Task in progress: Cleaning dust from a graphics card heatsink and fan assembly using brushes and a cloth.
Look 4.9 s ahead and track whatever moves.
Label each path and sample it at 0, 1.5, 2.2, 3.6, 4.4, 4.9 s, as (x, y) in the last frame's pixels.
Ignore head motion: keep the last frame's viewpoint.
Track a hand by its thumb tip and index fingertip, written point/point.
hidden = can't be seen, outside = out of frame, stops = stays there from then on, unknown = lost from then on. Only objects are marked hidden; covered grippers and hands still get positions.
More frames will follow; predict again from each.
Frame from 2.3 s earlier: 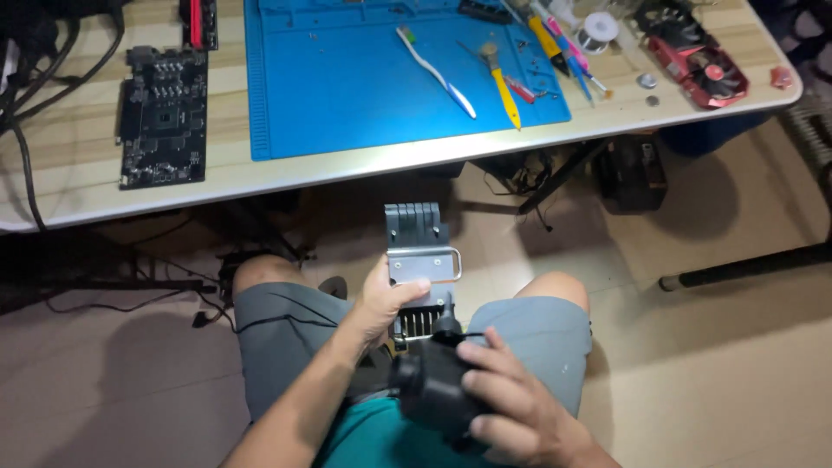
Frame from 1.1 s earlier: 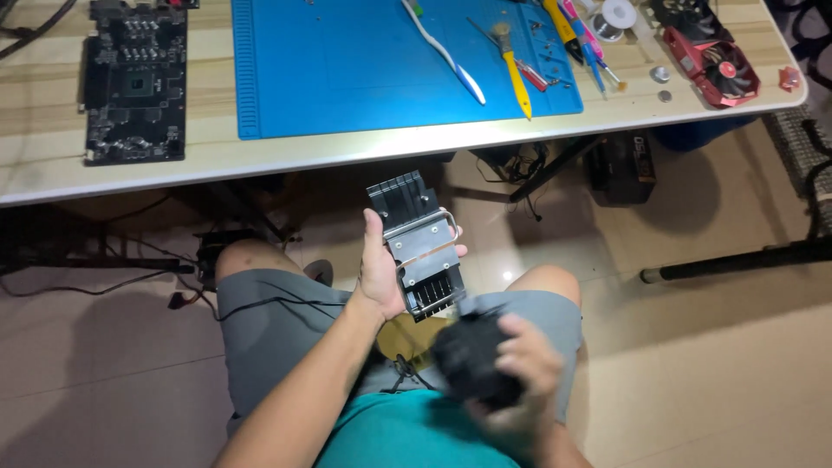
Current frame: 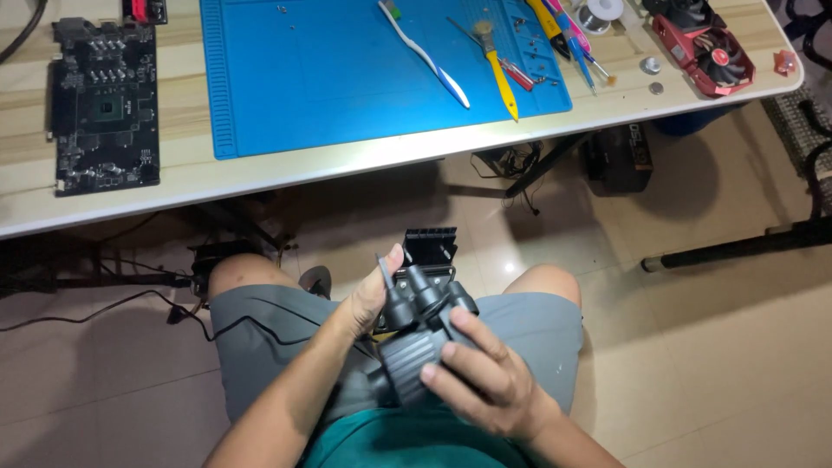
black finned heatsink with metal plate: (428, 260) (407, 244) (425, 245) (430, 243) (395, 173) (404, 194)
black electric air blower: (419, 351) (457, 385) (421, 361) (418, 330) (515, 340) (546, 338)
left hand: (398, 243)/(445, 279) (397, 231)/(404, 222) (409, 231)/(432, 249) (411, 239)/(392, 260) (390, 187)/(368, 155) (408, 211)/(396, 189)
right hand: (446, 380)/(432, 369) (463, 415)/(477, 374) (447, 387)/(432, 361) (434, 363)/(434, 331) (499, 361)/(557, 326) (518, 355)/(586, 321)

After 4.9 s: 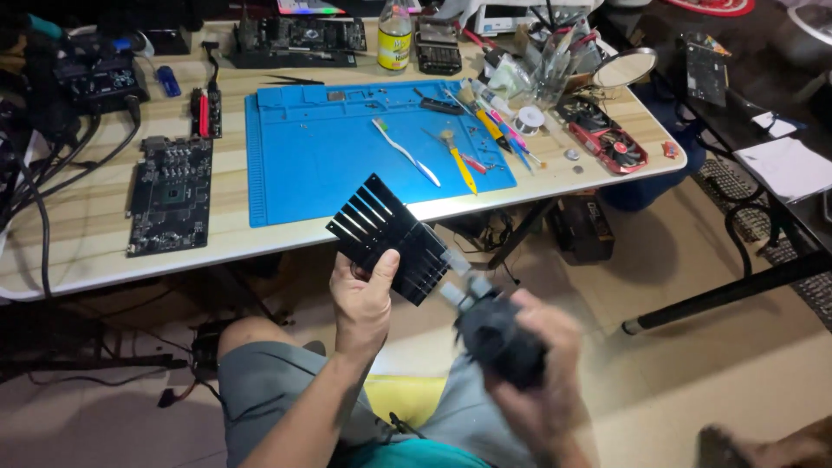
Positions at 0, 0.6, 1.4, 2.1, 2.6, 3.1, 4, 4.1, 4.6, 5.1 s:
black finned heatsink with metal plate: (390, 241) (384, 239) (376, 257) (387, 285) (405, 286) (411, 288) (390, 287) (392, 290) (397, 297) (406, 305)
black electric air blower: (501, 338) (479, 353) (495, 357) (470, 366) (479, 343) (506, 324) (463, 379) (477, 373) (460, 367) (468, 342)
left hand: (393, 252)/(384, 238) (383, 251)/(368, 235) (360, 260)/(346, 240) (363, 273)/(351, 297) (394, 286)/(402, 277) (397, 292)/(407, 284) (385, 293)/(375, 272) (386, 293)/(377, 274) (381, 290)/(379, 278) (386, 294)/(391, 287)
right hand: (483, 358)/(524, 317) (467, 385)/(497, 334) (478, 382)/(518, 334) (454, 385)/(493, 345) (462, 359)/(503, 321) (480, 337)/(537, 305) (454, 407)/(480, 354) (466, 397)/(495, 351) (453, 395)/(475, 345) (457, 366)/(487, 316)

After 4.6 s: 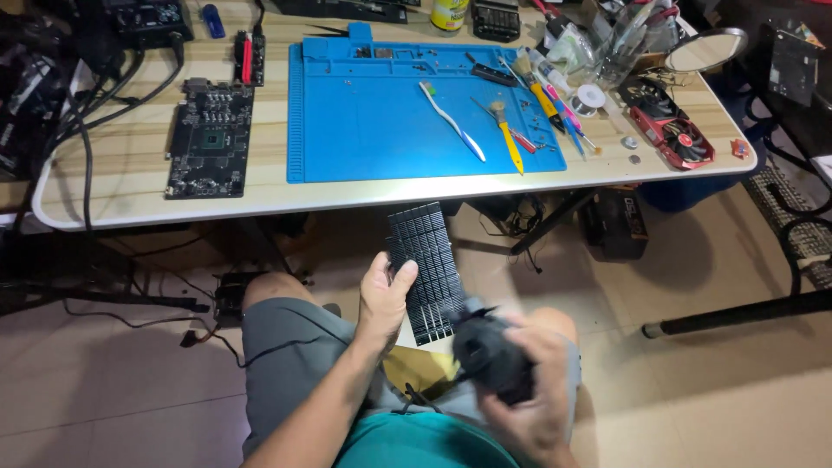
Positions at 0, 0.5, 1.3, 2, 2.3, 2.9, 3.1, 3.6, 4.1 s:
black finned heatsink with metal plate: (428, 273) (437, 282) (431, 240) (455, 294) (455, 281) (476, 284) (451, 282) (388, 142) (387, 151)
black electric air blower: (491, 354) (503, 330) (517, 357) (499, 328) (500, 313) (510, 308) (528, 332) (491, 354) (480, 343)
left hand: (413, 264)/(411, 252) (417, 268)/(422, 263) (417, 215)/(423, 222) (446, 284)/(451, 285) (442, 285)/(453, 284) (456, 284)/(469, 283) (449, 274)/(445, 269) (383, 115)/(376, 109) (386, 126)/(354, 123)
right hand: (481, 381)/(510, 334) (488, 353)/(527, 306) (496, 378)/(549, 340) (490, 355)/(534, 322) (491, 341)/(545, 320) (505, 343)/(554, 328) (510, 372)/(587, 349) (474, 395)/(548, 359) (466, 385)/(532, 341)

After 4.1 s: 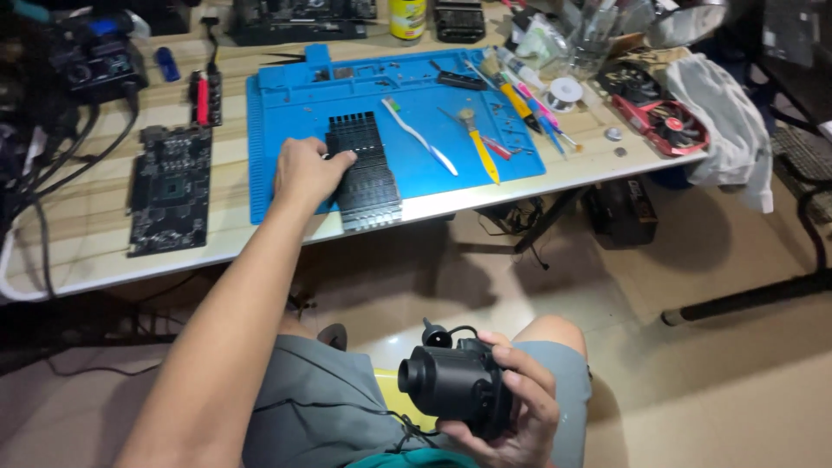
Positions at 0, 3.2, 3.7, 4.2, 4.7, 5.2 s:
light grey cloth: (722, 120) (695, 113) outside outside (599, 321) (513, 352)
right hand: (446, 432)/(510, 380) (714, 96)/(726, 90) outside outside (723, 292)/(700, 263) (538, 318)/(541, 296)

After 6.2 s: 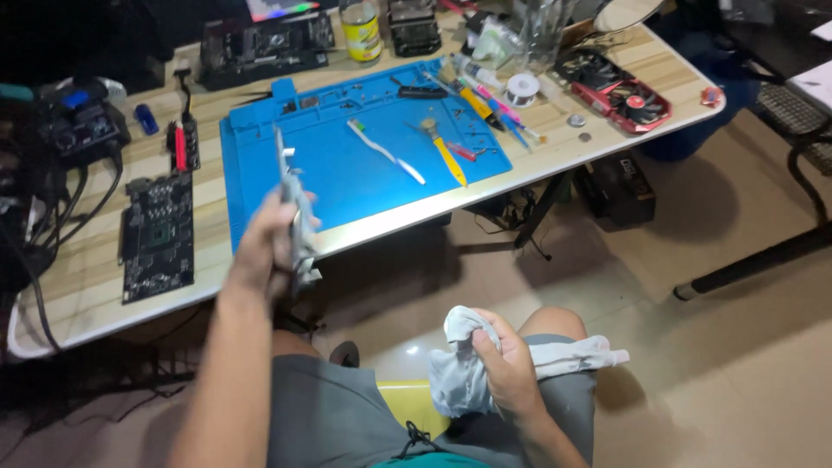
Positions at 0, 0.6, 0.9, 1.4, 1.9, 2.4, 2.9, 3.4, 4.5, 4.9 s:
black finned heatsink with metal plate: (294, 218) (368, 348) (372, 360) (373, 360) (384, 362) (369, 366) (393, 370) (386, 359) (395, 345) (388, 367)
light grey cloth: (478, 364) (477, 358) (487, 365) (482, 366) (479, 361) (451, 349) (444, 377) (436, 359) (390, 386) (400, 363)
left hand: (299, 214)/(308, 186) (358, 369)/(388, 304) (332, 362)/(390, 308) (335, 362)/(393, 311) (345, 363)/(409, 331) (344, 363)/(399, 340) (355, 347)/(421, 320) (344, 345)/(403, 305) (359, 351)/(426, 330) (348, 358)/(413, 343)
right hand: (475, 332)/(463, 314) (406, 367)/(394, 346) (409, 371)/(416, 382) (400, 375)/(395, 367) (398, 370)/(391, 358) (375, 380)/(379, 326) (504, 381)/(502, 335) (452, 365)/(450, 331) (396, 397)/(372, 382) (405, 372)/(396, 352)

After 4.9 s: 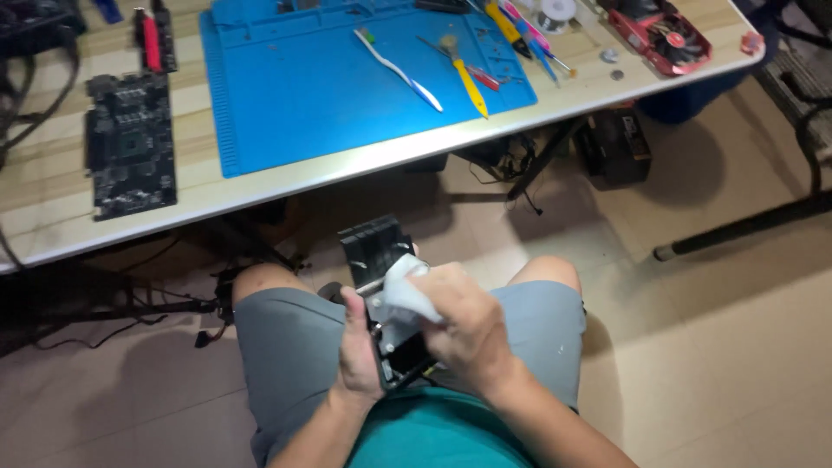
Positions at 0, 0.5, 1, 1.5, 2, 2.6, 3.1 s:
light grey cloth: (408, 294) (422, 295) (408, 343) (397, 330) (404, 331) (421, 293) (429, 320)
left hand: (348, 288)/(416, 277) (336, 281)/(411, 249) (330, 278)/(416, 254) (330, 296)/(402, 249) (334, 299)/(406, 260) (340, 290)/(411, 268) (335, 288)/(416, 266)
right hand: (413, 304)/(405, 283) (430, 317)/(413, 288) (406, 365)/(396, 342) (395, 341)/(391, 314) (402, 340)/(395, 317) (427, 309)/(417, 282) (428, 327)/(416, 303)

